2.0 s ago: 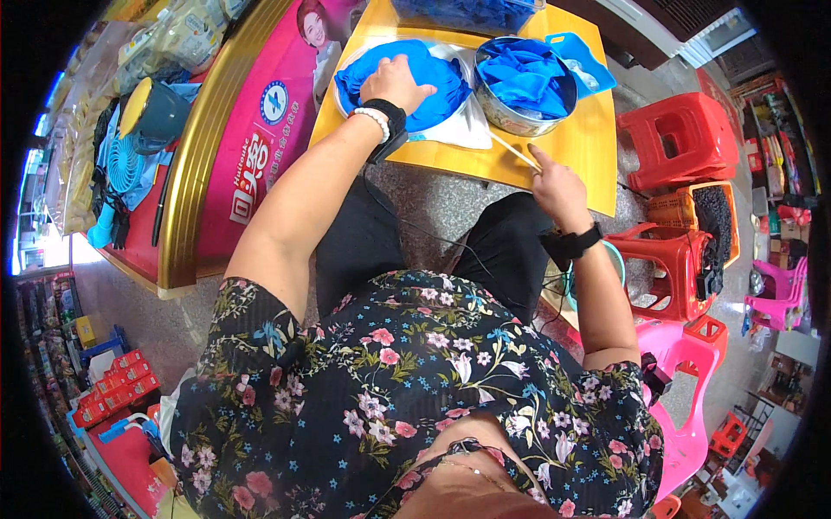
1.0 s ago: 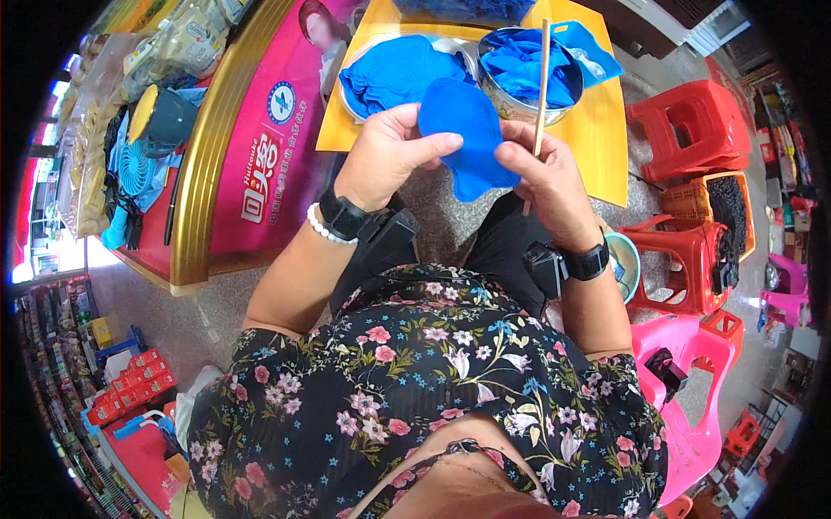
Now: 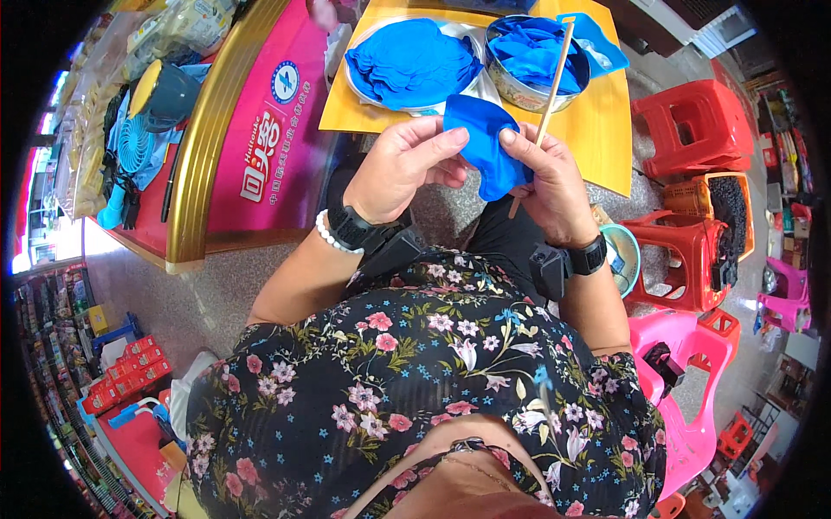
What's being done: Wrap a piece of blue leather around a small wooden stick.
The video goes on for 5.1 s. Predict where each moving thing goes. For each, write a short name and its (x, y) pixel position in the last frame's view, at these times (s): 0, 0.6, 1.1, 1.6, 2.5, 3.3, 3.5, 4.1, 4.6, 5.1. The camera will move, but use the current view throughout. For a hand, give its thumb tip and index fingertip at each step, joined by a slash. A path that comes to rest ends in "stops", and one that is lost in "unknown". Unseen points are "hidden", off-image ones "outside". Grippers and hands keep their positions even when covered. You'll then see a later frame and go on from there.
blue leather piece: (488, 144) (462, 135) (467, 119) (468, 150) (460, 143) (509, 154) (498, 150) (509, 152) stops
thin wooden stick: (545, 119) (556, 119) (515, 112) (532, 111) (510, 134) (540, 99) (555, 100) (603, 66) (577, 65) (558, 112)
left hand: (456, 138)/(470, 134) (465, 143)/(468, 129) (462, 142)/(455, 135) (464, 140)/(473, 128) (475, 136)/(454, 129) (479, 136)/(500, 129) (467, 120)/(491, 114) (487, 138)/(502, 130) (503, 159)/(499, 154) (491, 162)/(498, 143)
right hand: (508, 131)/(510, 147) (504, 135)/(520, 136) (472, 156)/(477, 141) (476, 152)/(477, 150) (466, 166)/(474, 164) (502, 134)/(499, 128) (502, 137)/(496, 125) (522, 134)/(514, 129) (516, 136)/(514, 133) (522, 125)/(514, 121)

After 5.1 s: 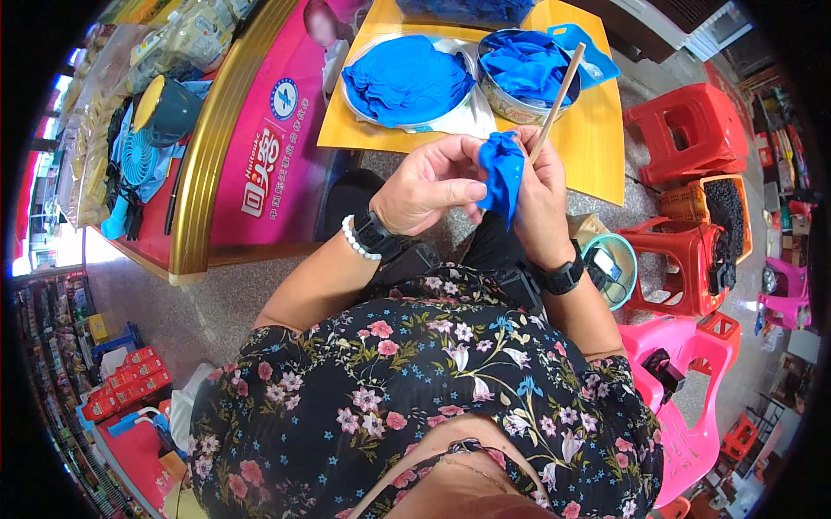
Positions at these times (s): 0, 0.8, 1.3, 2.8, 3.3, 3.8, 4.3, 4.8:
blue leather piece: (501, 173) (452, 152) (466, 171) (482, 139) (501, 152) (495, 167) (475, 153) (482, 153)
thin wooden stick: (547, 127) (515, 141) (538, 137) (531, 148) (547, 136) (536, 138) (509, 144) (530, 143)
left hand: (481, 179)/(488, 160) (445, 129)/(452, 138) (465, 166)/(464, 158) (473, 161)/(489, 146) (482, 148)/(489, 140) (474, 159)/(484, 169) (445, 138)/(472, 146) (464, 147)/(469, 132)
right hand: (512, 141)/(505, 137) (486, 157)/(486, 158) (498, 159)/(502, 142) (507, 165)/(507, 176) (517, 158)/(511, 162) (508, 157)/(512, 167) (492, 158)/(484, 168) (493, 164)/(498, 161)

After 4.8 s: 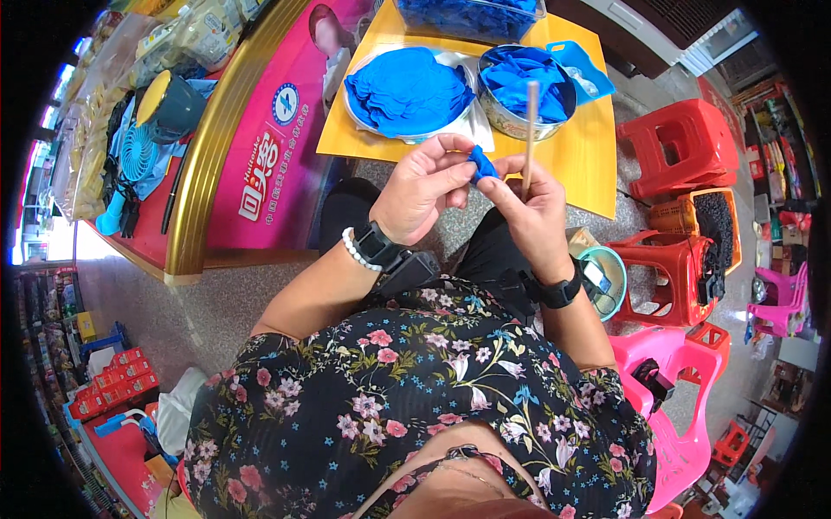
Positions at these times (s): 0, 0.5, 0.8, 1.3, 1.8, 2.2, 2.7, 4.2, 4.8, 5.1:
blue leather piece: (482, 165) (494, 176) (488, 164) (485, 170) (494, 190) (483, 162) (478, 170) (467, 154) (462, 137) (480, 147)
thin wooden stick: (528, 156) (549, 147) (540, 145) (512, 166) (544, 157) (541, 151) (540, 152) (542, 159) (513, 165) (536, 137)
left hand: (465, 158)/(471, 143) (480, 167)/(486, 165) (472, 156)/(485, 160) (478, 166)/(493, 168) (494, 212)/(508, 207) (481, 193)/(497, 166) (458, 154)/(486, 147) (472, 174)/(489, 178) (439, 125)/(479, 121) (459, 148)/(483, 128)
right hand: (493, 176)/(497, 173) (505, 163)/(504, 161) (496, 165)/(500, 164) (480, 191)/(498, 197) (519, 163)/(515, 170) (496, 174)/(497, 180) (493, 178)/(503, 184) (516, 170)/(499, 174) (473, 199)/(479, 206) (493, 160)/(494, 162)

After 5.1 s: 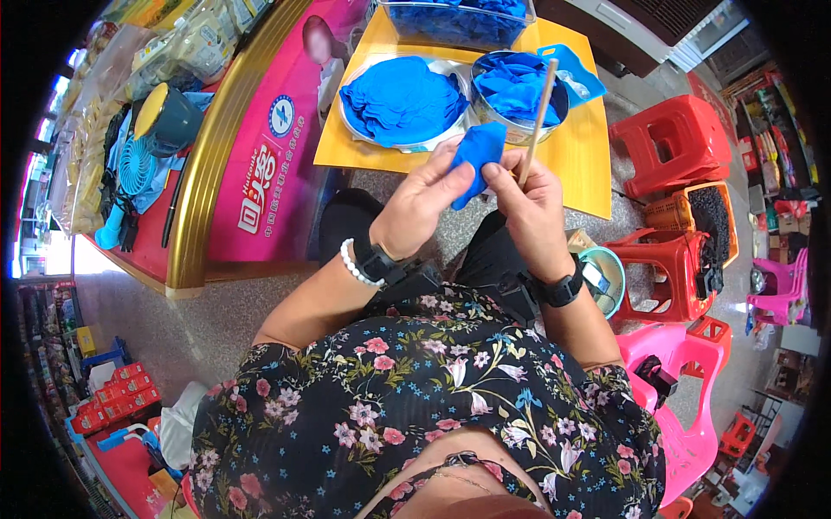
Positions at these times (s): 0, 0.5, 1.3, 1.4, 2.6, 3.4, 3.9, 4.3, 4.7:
blue leather piece: (478, 156) (473, 175) (507, 189) (504, 192) (484, 189) (474, 158) (422, 135) (447, 152) (449, 158)
thin wooden stick: (532, 144) (530, 156) (547, 141) (542, 141) (546, 159) (547, 159) (476, 172) (481, 186) (481, 191)
left hand: (457, 157)/(480, 137) (460, 160)/(490, 157) (500, 236)/(503, 228) (499, 234)/(503, 226) (474, 201)/(494, 178) (459, 170)/(468, 157) (394, 128)/(421, 122) (433, 153)/(454, 158) (438, 145)/(459, 151)
right hand: (491, 169)/(492, 170) (480, 191)/(484, 187) (514, 154)/(510, 166) (509, 155)/(508, 168) (497, 191)/(502, 185) (499, 179)/(507, 172) (498, 204)/(489, 193) (492, 206)/(476, 200) (492, 209)/(477, 204)

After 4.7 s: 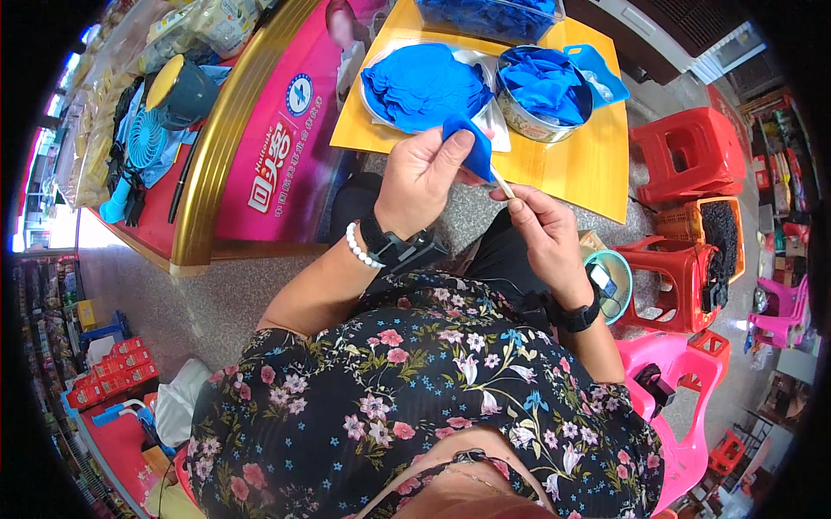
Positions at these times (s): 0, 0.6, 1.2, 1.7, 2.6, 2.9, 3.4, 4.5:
blue leather piece: (473, 147) (490, 139) (490, 139) (488, 144) (498, 159) (482, 172) (493, 154) (500, 158)
thin wooden stick: (503, 183) (514, 182) (519, 180) (513, 185) (523, 197) (498, 208) (516, 198) (522, 195)
left hand: (463, 132)/(483, 141) (471, 134)/(488, 143) (466, 128)/(488, 126) (459, 127)/(489, 125) (475, 138)/(502, 143) (500, 169)/(506, 159) (489, 156)/(492, 147) (494, 150)/(498, 151)
right hand: (512, 201)/(497, 195) (521, 199)/(501, 196) (525, 200)/(510, 194) (523, 210)/(508, 209) (530, 212)/(513, 218) (516, 217)/(503, 215) (523, 214)/(508, 212) (527, 211)/(510, 213)

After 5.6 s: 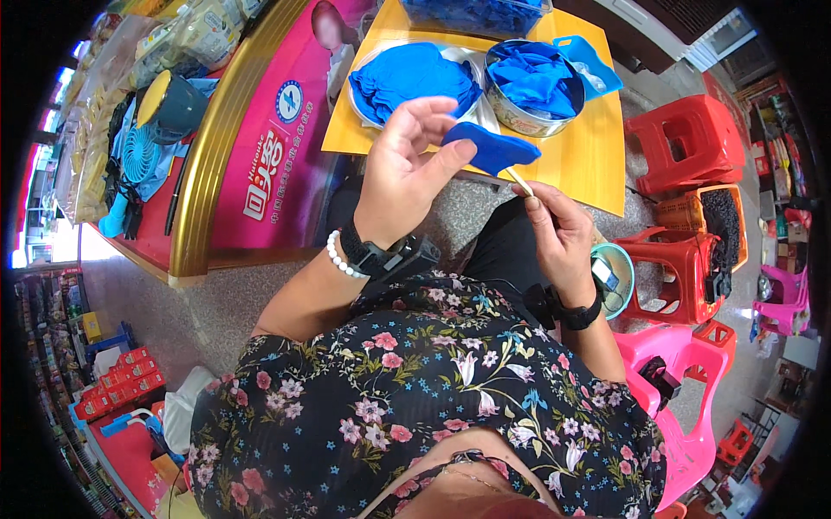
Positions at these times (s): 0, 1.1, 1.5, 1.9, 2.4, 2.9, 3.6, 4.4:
blue leather piece: (491, 148) (484, 171) (484, 170) (466, 168) (484, 151) (485, 155) (489, 168) (485, 184)
thin wooden stick: (521, 182) (520, 190) (512, 196) (503, 184) (519, 195) (520, 192) (525, 217) (520, 205)
left hand: (472, 152)/(460, 110) (490, 164)/(487, 155) (483, 160)/(475, 166) (448, 135)/(453, 137) (456, 138)/(453, 126) (464, 148)/(452, 143) (453, 131)/(461, 135) (477, 161)/(477, 153)
right hand: (531, 198)/(523, 186) (521, 202)/(505, 195) (520, 205)/(499, 206) (516, 202)/(501, 199) (522, 203)/(503, 204) (527, 205)/(508, 207) (526, 214)/(506, 219) (524, 217)/(509, 220)

